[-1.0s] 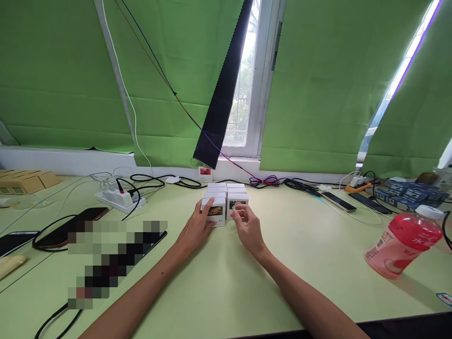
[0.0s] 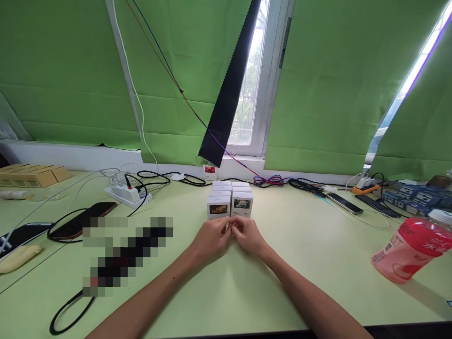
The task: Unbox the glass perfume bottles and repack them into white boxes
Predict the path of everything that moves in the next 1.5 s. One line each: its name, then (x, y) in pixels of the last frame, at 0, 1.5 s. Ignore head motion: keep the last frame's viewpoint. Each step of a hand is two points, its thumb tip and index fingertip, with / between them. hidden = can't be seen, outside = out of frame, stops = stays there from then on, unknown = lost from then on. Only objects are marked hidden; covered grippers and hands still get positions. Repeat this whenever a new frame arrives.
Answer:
left hand: (230, 227)/(232, 229) (221, 228)/(217, 236)
right hand: (233, 227)/(229, 231) (260, 226)/(259, 233)

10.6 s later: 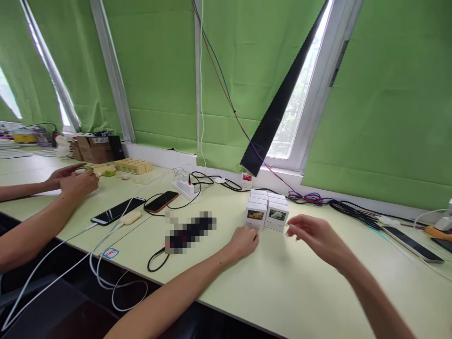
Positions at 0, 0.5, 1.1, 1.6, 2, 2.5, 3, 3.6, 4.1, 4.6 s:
white box with yellow flower picture: (255, 218) (255, 218) (255, 218) (255, 218) (255, 218) (256, 215) (261, 218) (270, 235) (273, 241) (270, 237)
left hand: (257, 235)/(255, 241) (255, 232)/(252, 239) (253, 228)/(253, 232) (253, 229)/(253, 232) (253, 229)/(253, 233) (255, 212)/(253, 202) (262, 218)/(261, 212) (266, 223)/(255, 230) (268, 236)/(257, 239) (266, 229)/(260, 232)
right hand: (288, 222)/(287, 223) (294, 232)/(295, 238) (294, 233)/(291, 233) (293, 233)/(290, 232) (292, 233)/(290, 233) (273, 229)/(270, 231) (274, 225)/(271, 229) (274, 225)/(271, 232) (275, 227)/(273, 232) (277, 229)/(276, 229)

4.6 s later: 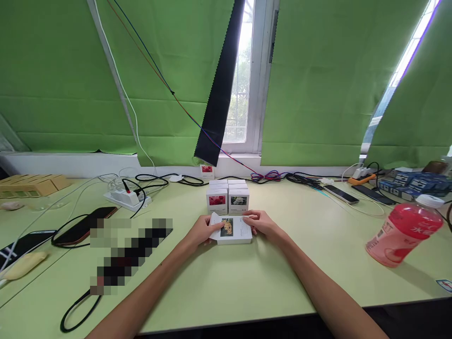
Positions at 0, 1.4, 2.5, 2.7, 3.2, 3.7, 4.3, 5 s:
white box with yellow flower picture: (234, 230) (230, 229) (245, 228) (245, 227) (242, 225) (236, 218) (253, 212) (270, 209)
round glass perfume bottle with gold cap: hidden hidden (212, 227) (207, 222) (203, 217) (205, 213) stops
white cardboard box insert: hidden hidden hidden hidden hidden hidden (204, 197) (195, 204)
left hand: (229, 222)/(224, 227) (215, 236)/(220, 232) (204, 225)/(199, 227) (198, 217)/(192, 219) (203, 206)/(199, 206) (216, 217)/(215, 211) (187, 191)/(184, 191) (210, 188)/(209, 189)
right hand: (240, 219)/(240, 218) (229, 241)/(228, 217) (251, 244)/(243, 216) (252, 243)/(243, 215) (246, 242)/(239, 214) (237, 237)/(238, 205) (254, 233)/(248, 198) (259, 203)/(259, 199)

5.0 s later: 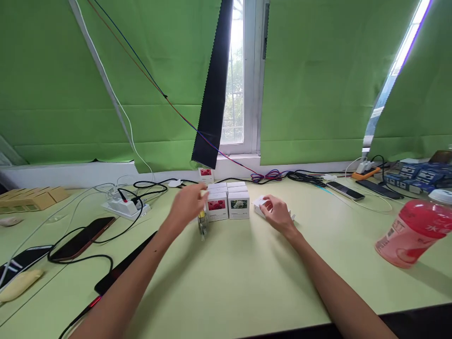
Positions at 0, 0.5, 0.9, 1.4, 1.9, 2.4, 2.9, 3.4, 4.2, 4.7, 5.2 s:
white box with white flower picture: (239, 207) (240, 206) (244, 226) (242, 234) stops
left hand: (208, 193)/(208, 194) (242, 207)/(243, 202) (240, 210)/(229, 219) (235, 224)/(226, 229) (237, 234)/(227, 235) (239, 256)/(232, 226) (238, 256)/(229, 234) (232, 255)/(229, 230) (232, 255)/(230, 231) (232, 254)/(230, 230) (229, 249)/(233, 222)
right hand: (260, 205)/(260, 201) (256, 223)/(252, 214) (249, 234)/(246, 230) (249, 225)/(247, 221) (251, 220)/(248, 220) (253, 221)/(250, 220) (253, 225)/(249, 222) (257, 228)/(249, 220) (256, 227)/(250, 220) (258, 227)/(251, 220) (258, 220)/(251, 217)

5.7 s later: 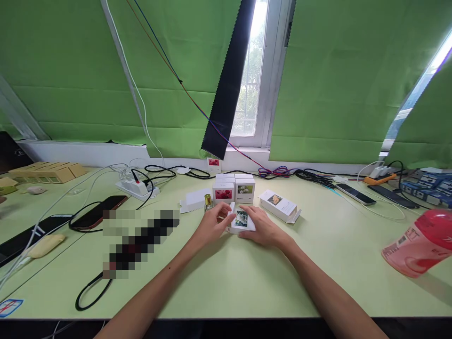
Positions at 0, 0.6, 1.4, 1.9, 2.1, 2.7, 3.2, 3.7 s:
white box with white flower picture: (244, 220) (247, 220) (247, 221) (250, 225) (261, 222) (271, 229) (272, 203) (268, 202)
round glass perfume bottle with silver cap: hidden hidden hidden hidden (236, 227) (233, 216) hidden hidden
left hand: (236, 213)/(232, 214) (238, 223)/(238, 221) (236, 230)/(237, 224) (238, 230)/(238, 236) (228, 229)/(226, 233) (232, 208)/(230, 211) (253, 197)/(250, 189) (271, 200)/(256, 180)
right hand: (240, 235)/(238, 208) (245, 235)/(242, 206) (247, 237)/(242, 207) (253, 242)/(243, 212) (266, 240)/(253, 212) (266, 246)/(260, 212) (260, 209)/(266, 184) (261, 191)/(265, 185)

